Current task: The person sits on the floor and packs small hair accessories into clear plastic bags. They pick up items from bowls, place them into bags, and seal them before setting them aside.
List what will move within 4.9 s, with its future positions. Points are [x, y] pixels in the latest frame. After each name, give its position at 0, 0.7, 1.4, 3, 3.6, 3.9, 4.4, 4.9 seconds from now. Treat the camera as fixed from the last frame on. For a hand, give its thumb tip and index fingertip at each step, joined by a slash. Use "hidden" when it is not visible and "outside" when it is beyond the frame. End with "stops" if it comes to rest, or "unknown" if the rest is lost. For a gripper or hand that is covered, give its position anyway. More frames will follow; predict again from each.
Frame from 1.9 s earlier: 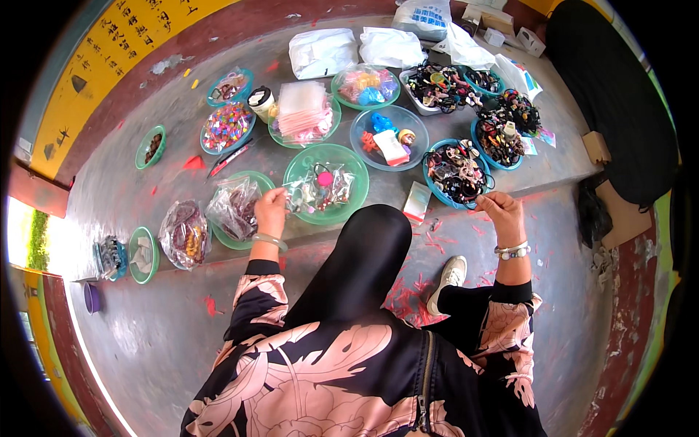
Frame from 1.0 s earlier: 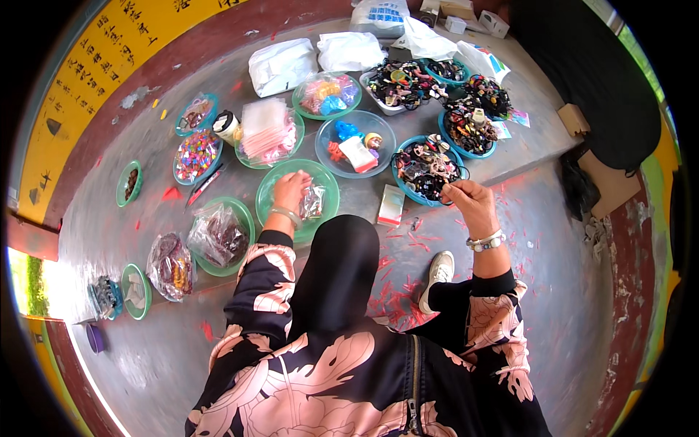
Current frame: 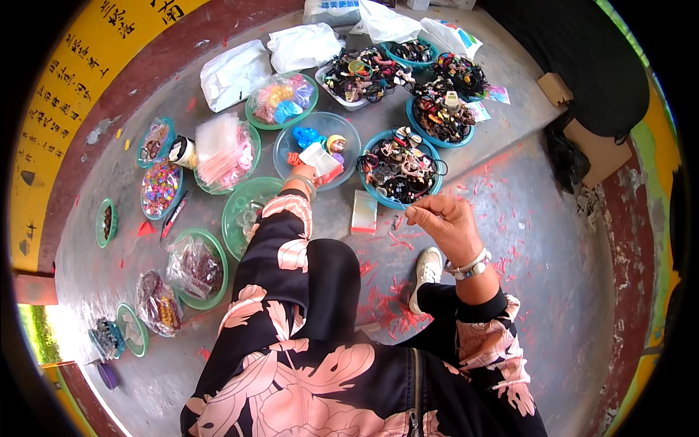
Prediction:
stack of clear plastic bags with red strips: [321, 162] [355, 156] [410, 222] [407, 229] [407, 237] [406, 242] [406, 243] [345, 174]
single clear plastic bag with red strip: hidden hidden hidden hidden [405, 205] [406, 207] [410, 208] [475, 163]
left hand: [314, 167]/[315, 164] [342, 163]/[339, 162] [401, 204]/[409, 191] [407, 217]/[418, 204] [415, 237]/[423, 215] [418, 234]/[424, 218] [414, 234]/[421, 213] [342, 170]/[342, 161]
right hand: [411, 210]/[411, 214] [418, 192]/[415, 187] [416, 192]/[416, 189] [421, 202]/[423, 197] [427, 199]/[426, 197] [424, 201]/[424, 196] [443, 184]/[440, 185] [475, 175]/[468, 178]

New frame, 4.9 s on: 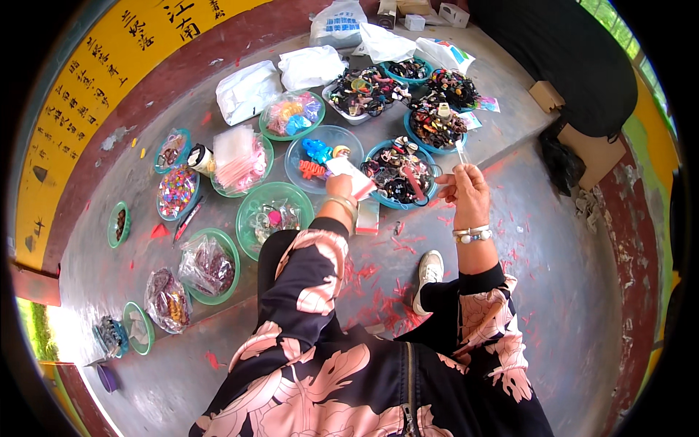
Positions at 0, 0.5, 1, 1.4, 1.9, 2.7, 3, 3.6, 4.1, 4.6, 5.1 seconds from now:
stack of clear plastic bags with red strips: [352, 178] [327, 175] [332, 178] stops
single clear plastic bag with red strip: [461, 156] [416, 183] [410, 169] [376, 176] [388, 182] [390, 184] [390, 183] [381, 183] [380, 180] [392, 180] [395, 183]
left hand: [350, 175]/[349, 168] [325, 172]/[320, 170] [374, 170]/[396, 181] [363, 183]/[372, 182] [377, 191]/[384, 189] [383, 197]/[388, 197] [385, 198]/[391, 198] [385, 200]/[386, 200] [381, 194]/[381, 197] [388, 195]/[399, 193] [383, 196]/[387, 196]
right hand: [461, 166]/[456, 169] [453, 170]/[448, 173] [429, 186]/[428, 179] [408, 204]/[402, 188] [396, 204]/[392, 205] [394, 204]/[397, 206] [394, 207]/[400, 208] [394, 208]/[397, 203] [401, 199]/[407, 194] [400, 199]/[405, 191] [406, 197]/[403, 195]

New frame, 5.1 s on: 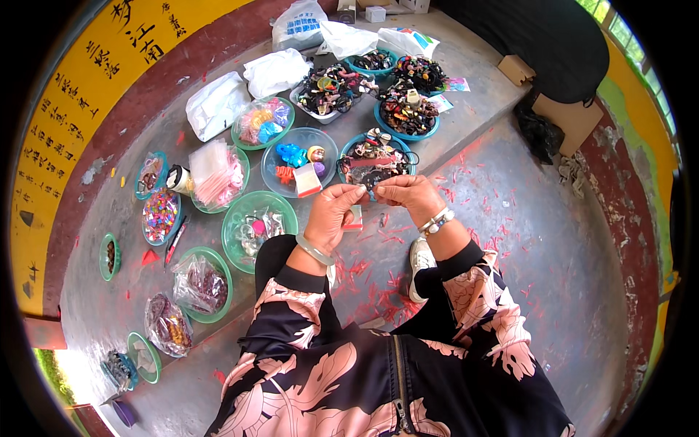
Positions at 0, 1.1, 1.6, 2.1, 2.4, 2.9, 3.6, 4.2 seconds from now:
single clear plastic bag with red strip: [369, 175] [369, 177] [376, 193] [380, 196] [378, 196] [374, 195] [361, 200] [303, 164]
left hand: [359, 190]/[363, 189] [359, 190]/[359, 191] [367, 196]/[369, 197] [370, 204]/[373, 203] [371, 207]/[376, 199] [369, 206]/[377, 199] [356, 198]/[363, 197] [302, 167]/[308, 166]
right hand: [382, 187]/[379, 186] [396, 178]/[396, 169] [384, 195]/[383, 182] [385, 201]/[380, 198] [384, 207]/[381, 203] [383, 214]/[377, 207] [367, 222]/[363, 216] [396, 155]/[395, 155]

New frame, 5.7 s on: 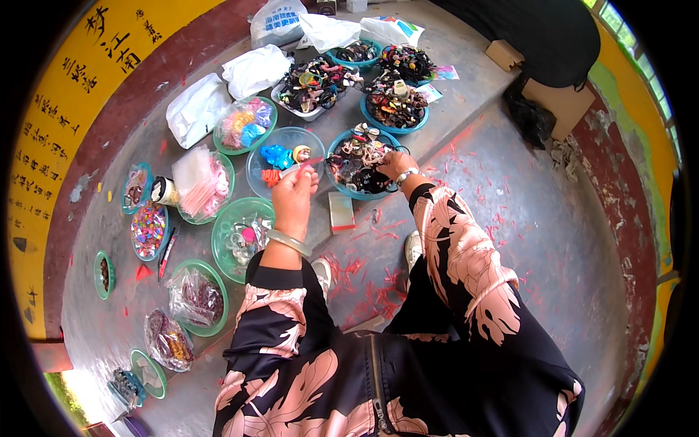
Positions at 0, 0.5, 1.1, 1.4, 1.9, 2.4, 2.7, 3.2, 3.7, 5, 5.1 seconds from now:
single clear plastic bag with red strip: [311, 169] [316, 165] [317, 165] [319, 166] [339, 174] [341, 182] [339, 180] [343, 190] [352, 203] [355, 211] [355, 212]
black hair tie with charm: hidden hidden [399, 148] [393, 147] [380, 153] [363, 177] [359, 177] [378, 174] [370, 196] [364, 197] [361, 198]
left hand: [308, 169]/[315, 168] [313, 167]/[319, 166] [313, 167]/[319, 166] [314, 168]/[319, 166] [328, 172]/[338, 167] [333, 180]/[343, 172] [325, 177]/[338, 169] [342, 185]/[345, 190] [355, 197]/[359, 203] [355, 191]/[364, 201] [356, 190]/[364, 201]
right hand: [384, 166]/[387, 162] [400, 149]/[399, 152] [412, 130]/[413, 129] [400, 135]/[403, 140] [384, 133]/[386, 138] [370, 157]/[367, 154] [363, 168]/[358, 154] [379, 180]/[373, 171] [372, 194]/[368, 187] [365, 197]/[366, 193] [367, 200]/[366, 197]

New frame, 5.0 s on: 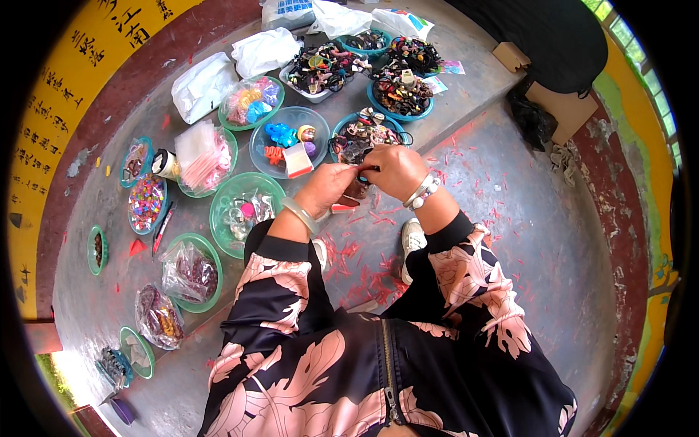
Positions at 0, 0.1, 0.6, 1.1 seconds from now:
left hand: [357, 167]/[364, 179] [357, 167]/[364, 179] [344, 156]/[357, 160] [349, 163]/[362, 168]
right hand: [367, 174]/[367, 170] [368, 177]/[367, 175] [376, 164]/[370, 145] [381, 161]/[370, 156]

